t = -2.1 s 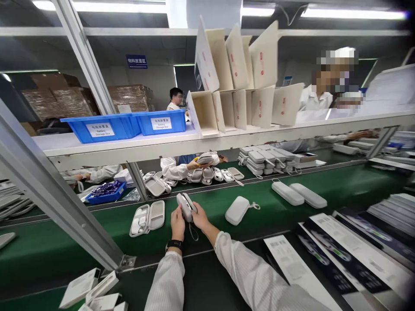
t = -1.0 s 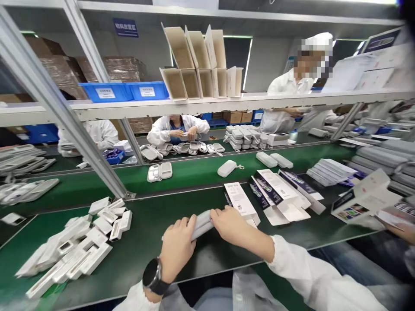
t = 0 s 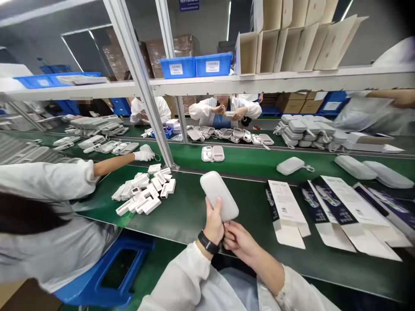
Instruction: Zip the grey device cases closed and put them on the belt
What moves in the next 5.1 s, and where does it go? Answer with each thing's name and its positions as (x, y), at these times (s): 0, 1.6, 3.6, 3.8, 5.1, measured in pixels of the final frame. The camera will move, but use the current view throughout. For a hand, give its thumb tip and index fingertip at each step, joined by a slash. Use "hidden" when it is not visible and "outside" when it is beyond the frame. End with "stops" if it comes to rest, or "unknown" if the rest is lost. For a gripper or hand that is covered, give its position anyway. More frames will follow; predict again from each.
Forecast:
grey zip case: (219, 195) (342, 159) stops
grey zip case: (213, 154) (230, 150) (223, 226) (222, 221) (236, 194)
left hand: (216, 197)/(214, 194) (227, 149)/(225, 149) (214, 238)/(215, 219) (214, 239)/(216, 216) (230, 206)/(230, 189)
right hand: (225, 223)/(230, 231) (234, 155)/(233, 155) (232, 212)/(235, 215) (234, 213)/(237, 215) (246, 199)/(251, 206)

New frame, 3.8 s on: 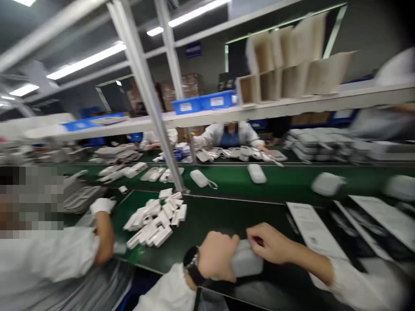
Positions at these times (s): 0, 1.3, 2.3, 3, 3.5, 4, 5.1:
grey zip case: (245, 259) (255, 225) (236, 215) (237, 217) (257, 195) (271, 179) (271, 179)
left hand: (238, 282)/(237, 250) (252, 238)/(250, 217) (242, 219)/(230, 208) (236, 211)/(231, 208) (235, 210)/(232, 208) unknown
right hand: (258, 247)/(261, 250) (269, 229)/(277, 237) (258, 235)/(263, 247) (262, 222)/(258, 227) unknown

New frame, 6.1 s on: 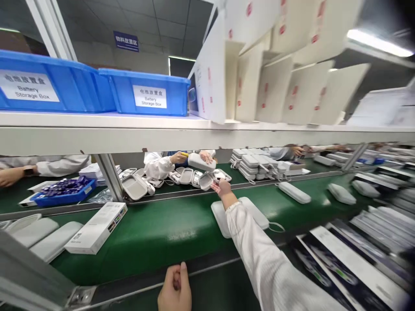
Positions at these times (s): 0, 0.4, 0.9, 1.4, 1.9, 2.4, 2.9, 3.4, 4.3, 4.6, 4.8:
grey zip case: (207, 181) (214, 263) outside outside outside outside hidden hidden hidden hidden hidden
left hand: (182, 263)/(184, 276) (194, 284)/(209, 264) outside/(193, 303) outside outside outside unknown
right hand: (219, 175)/(215, 177) (242, 267)/(236, 276) outside outside outside outside outside unknown

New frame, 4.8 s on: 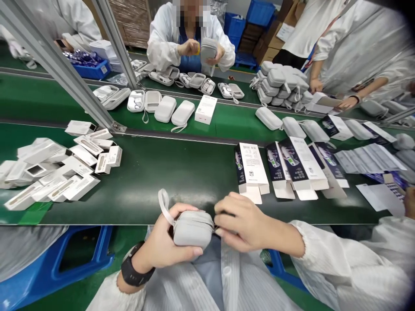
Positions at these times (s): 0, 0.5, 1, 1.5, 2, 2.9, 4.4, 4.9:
grey zip case: (193, 230) (186, 215) (201, 204) (201, 219) (200, 215) (211, 238) (306, 100) (306, 100)
grey zip case: (144, 101) (144, 101) (144, 101) (144, 101) (144, 101) (144, 101) (220, 84) (212, 138)
left hand: (201, 249)/(197, 211) (193, 218)/(194, 197) (197, 217)/(196, 197) (196, 237)/(193, 197) (196, 223)/(195, 197) (225, 241)/(222, 203) (215, 93)/(211, 90) (184, 141)/(187, 134)
right hand: (218, 234)/(215, 226) (200, 218)/(196, 210) (206, 212)/(206, 196) (206, 210)/(209, 221) (204, 219)/(209, 218) (211, 202)/(211, 203) (242, 97)/(236, 102) (231, 133)/(226, 136)

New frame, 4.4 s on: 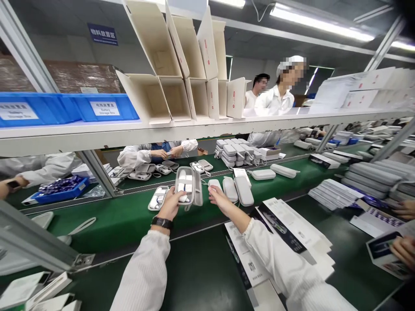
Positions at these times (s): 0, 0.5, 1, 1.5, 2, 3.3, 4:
grey zip case: (188, 187) (188, 290) outside outside outside outside outside
left hand: (187, 191)/(183, 187) (162, 282)/(168, 253) outside outside unknown
right hand: (210, 186)/(207, 187) (209, 246)/(207, 243) outside/(219, 302) outside outside (250, 303)/outside outside

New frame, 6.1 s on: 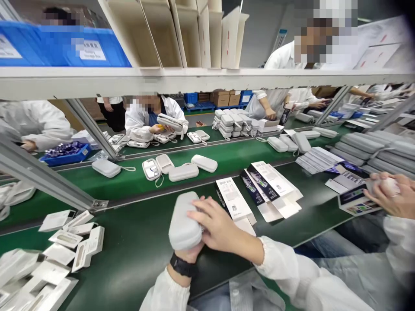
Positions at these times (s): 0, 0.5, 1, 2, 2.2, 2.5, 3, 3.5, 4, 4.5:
grey zip case: (185, 221) (233, 181) (266, 152) stops
grey zip case: (158, 167) (158, 167) (158, 143) (143, 234) (163, 237) (170, 244) (167, 248) (150, 221) (163, 206) (183, 168)

